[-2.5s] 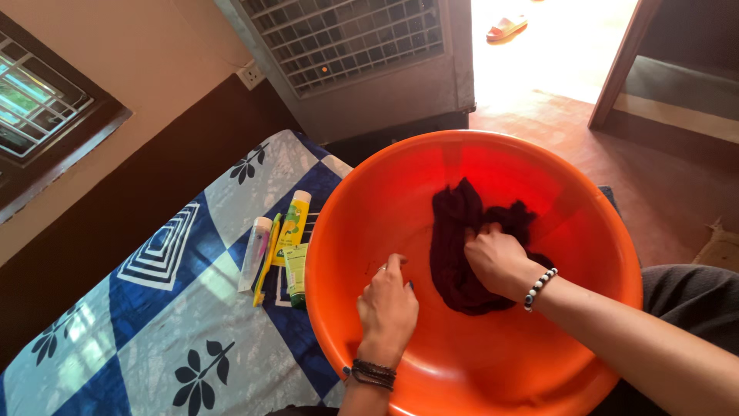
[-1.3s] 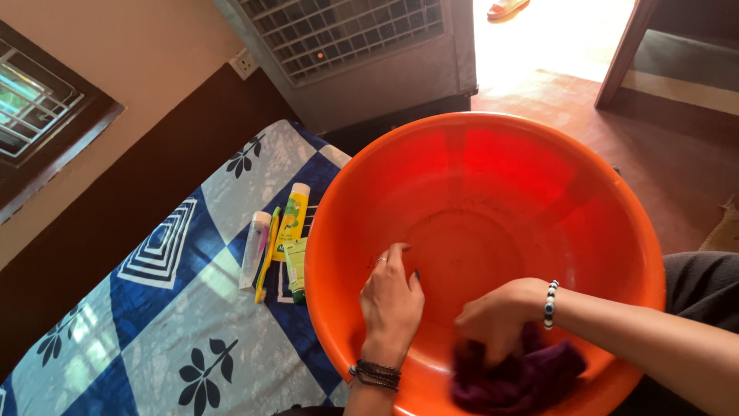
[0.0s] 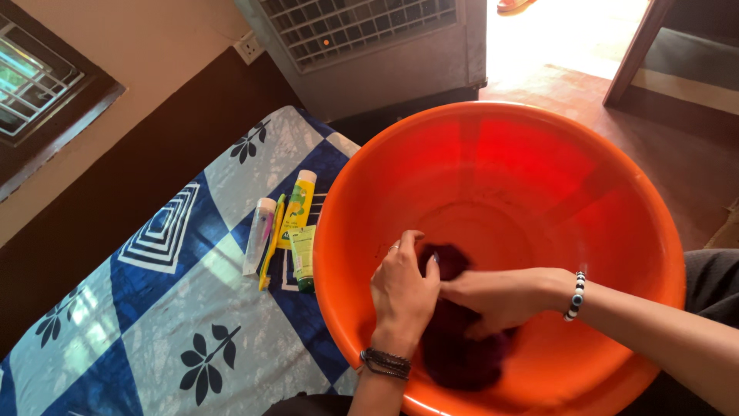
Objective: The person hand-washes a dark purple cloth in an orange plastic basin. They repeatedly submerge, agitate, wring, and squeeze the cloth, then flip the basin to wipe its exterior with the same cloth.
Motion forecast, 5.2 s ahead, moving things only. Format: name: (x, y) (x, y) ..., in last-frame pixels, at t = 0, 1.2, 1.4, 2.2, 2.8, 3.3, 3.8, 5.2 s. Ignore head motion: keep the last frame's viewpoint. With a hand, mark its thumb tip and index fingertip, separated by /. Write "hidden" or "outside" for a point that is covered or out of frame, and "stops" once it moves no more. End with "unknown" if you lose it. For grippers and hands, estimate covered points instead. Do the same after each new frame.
dark purple cloth: (460, 324) (460, 326) (460, 318) (467, 301) (457, 292) (460, 289) (458, 288) (470, 295)
left hand: (433, 255)/(417, 234) (446, 269)/(431, 229) (464, 260)/(454, 247) (444, 239)/(433, 254) (415, 224)/(413, 220) (410, 220)/(416, 209) (391, 215)/(386, 204) (444, 235)/(446, 214)
right hand: (471, 334)/(430, 289) (460, 259)/(474, 252) (455, 244)/(453, 241) (476, 183)/(469, 188) (454, 198)/(457, 207) (451, 192)/(454, 198) (447, 209)/(450, 209) (447, 230)/(447, 225)

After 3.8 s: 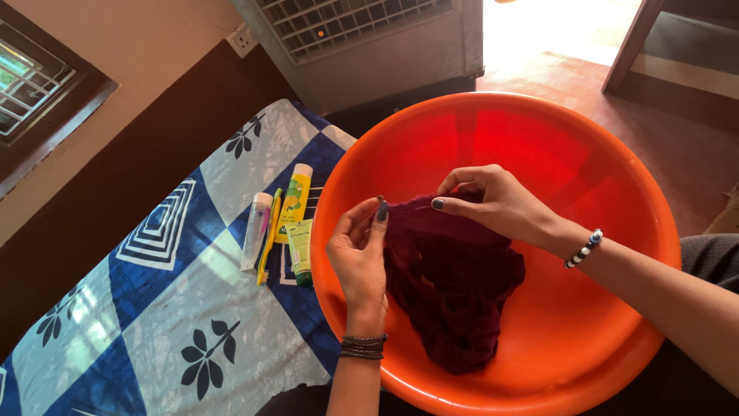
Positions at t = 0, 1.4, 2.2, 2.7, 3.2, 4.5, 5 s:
dark purple cloth: (450, 281) (463, 288) stops
left hand: (383, 210)/(378, 199) (436, 228)/(437, 207) (410, 214)/(413, 224) (405, 219)/(406, 231) (420, 222)/(413, 201) (409, 221)/(413, 213) (429, 227)/(430, 214)
right hand: (439, 202)/(443, 202) (439, 223)/(439, 218) (447, 209)/(447, 208) (449, 204)/(446, 193) (443, 213)/(433, 191) (438, 218)/(435, 218) (440, 218)/(440, 215)

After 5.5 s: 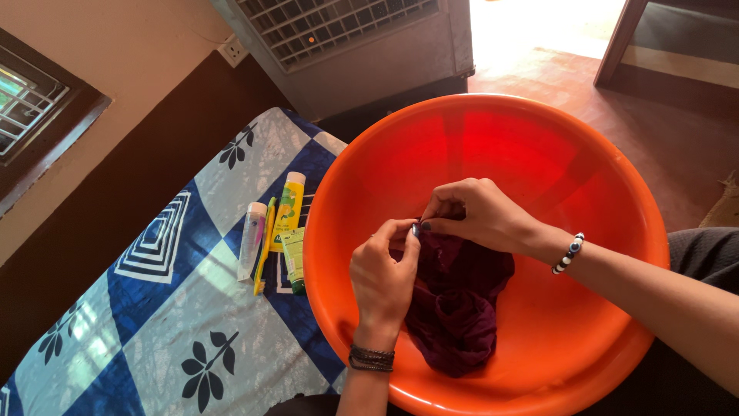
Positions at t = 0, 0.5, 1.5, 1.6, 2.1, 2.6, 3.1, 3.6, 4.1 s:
dark purple cloth: (457, 292) (448, 288) (486, 204) (461, 211) (507, 351) (549, 292) (367, 322) (326, 196) (393, 163)
orange plastic basin: (486, 259) (486, 259) (486, 259) (486, 259) (486, 259) (486, 259) (490, 259) (491, 241) (474, 250)
left hand: (413, 229)/(412, 224) (382, 228)/(382, 217) (394, 233)/(391, 220) (395, 234)/(393, 222) (401, 238)/(400, 228) (375, 223)/(359, 204) (299, 219)/(300, 207) (298, 209)/(276, 211) (336, 211)/(300, 204)
right hand: (430, 226)/(432, 218) (446, 210)/(444, 193) (490, 241)/(465, 205) (479, 250)/(444, 220) (527, 342)/(489, 362) (537, 276)/(518, 275) (389, 379)/(357, 342) (329, 256)/(312, 234) (412, 140)/(401, 120)

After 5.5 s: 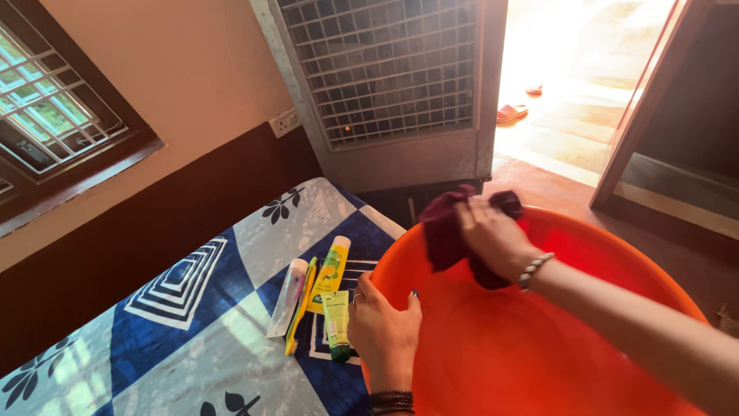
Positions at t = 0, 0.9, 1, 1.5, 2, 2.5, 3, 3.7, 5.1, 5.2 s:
dark purple cloth: (464, 231) (463, 233) (479, 230) (597, 273) (523, 399) (426, 347) (491, 270) outside (354, 265) (360, 276)
orange plastic basin: (540, 344) (542, 346) (539, 347) (544, 348) (537, 349) (552, 355) (547, 360) (551, 359) (542, 343) (545, 345)
left hand: (413, 292)/(369, 276) (401, 293)/(368, 274) (401, 293)/(367, 274) (402, 296)/(366, 273) (398, 298)/(361, 279) (378, 277)/(368, 280) (378, 275)/(359, 273) (374, 277)/(375, 282) (332, 280)/(355, 272) (331, 280)/(352, 271)
right hand: (477, 224)/(466, 198) (492, 217)/(478, 196) (516, 213)/(505, 196) (646, 282)/(633, 248) outside (445, 387)/(432, 355) (524, 289)/(510, 273) outside/(445, 382) (355, 328)/(343, 293) (362, 321)/(348, 295)

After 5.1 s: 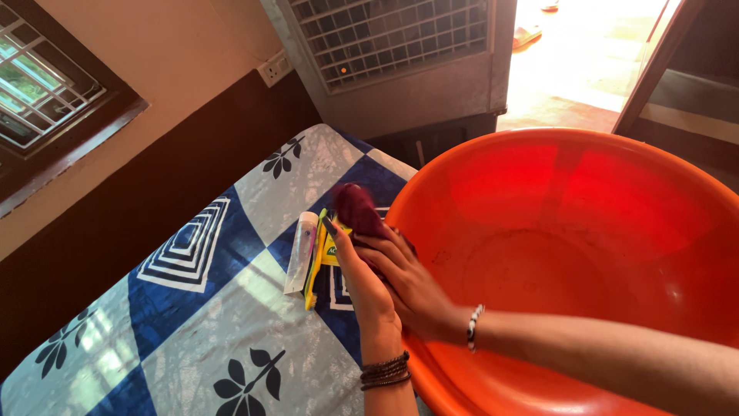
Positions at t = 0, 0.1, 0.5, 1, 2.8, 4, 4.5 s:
dark purple cloth: (364, 217) (370, 229) (479, 176) (652, 217) hidden (507, 216) (562, 329)
orange plastic basin: (566, 283) (569, 285) (566, 287) (555, 288) (557, 291) (563, 294) (555, 302)
left hand: (342, 235)/(365, 225) (340, 235)/(361, 224) (355, 229)/(363, 232) (359, 232)/(361, 232) (308, 269)/(351, 256) (345, 254)/(351, 247) (527, 305)/(509, 261)
right hand: (370, 281)/(355, 247) (377, 274)/(360, 248) (460, 156)/(465, 140) (658, 198)/(683, 177) unknown

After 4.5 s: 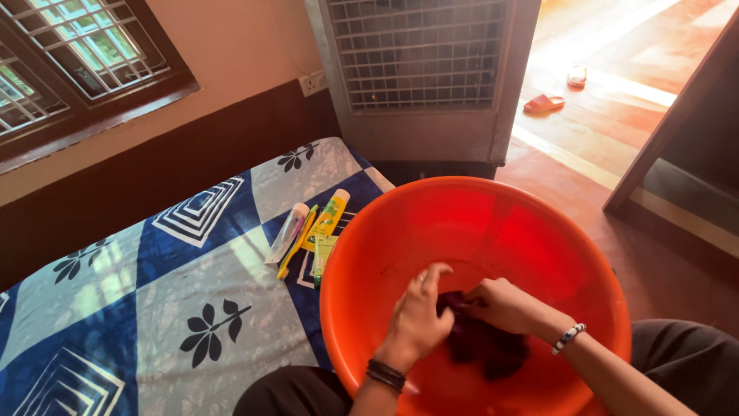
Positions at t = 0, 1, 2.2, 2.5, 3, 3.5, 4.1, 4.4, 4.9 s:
dark purple cloth: (483, 337) (456, 256) (441, 268) (449, 282) (475, 330) (445, 277) (446, 291) (439, 275) (460, 287)
left hand: (448, 302)/(444, 265) (415, 270)/(408, 255) (445, 307)/(403, 276) (461, 319)/(437, 282) (467, 340)/(453, 326) (450, 327)/(423, 278) (466, 348)/(445, 321) (458, 329)/(438, 291) (447, 324)/(422, 278)
right hand: (470, 306)/(473, 304) (489, 245)/(487, 222) (445, 298)/(442, 274) (468, 301)/(464, 279) (479, 343)/(472, 333) (466, 311)/(449, 268) (469, 337)/(442, 308) (453, 316)/(441, 276) (454, 314)/(468, 260)

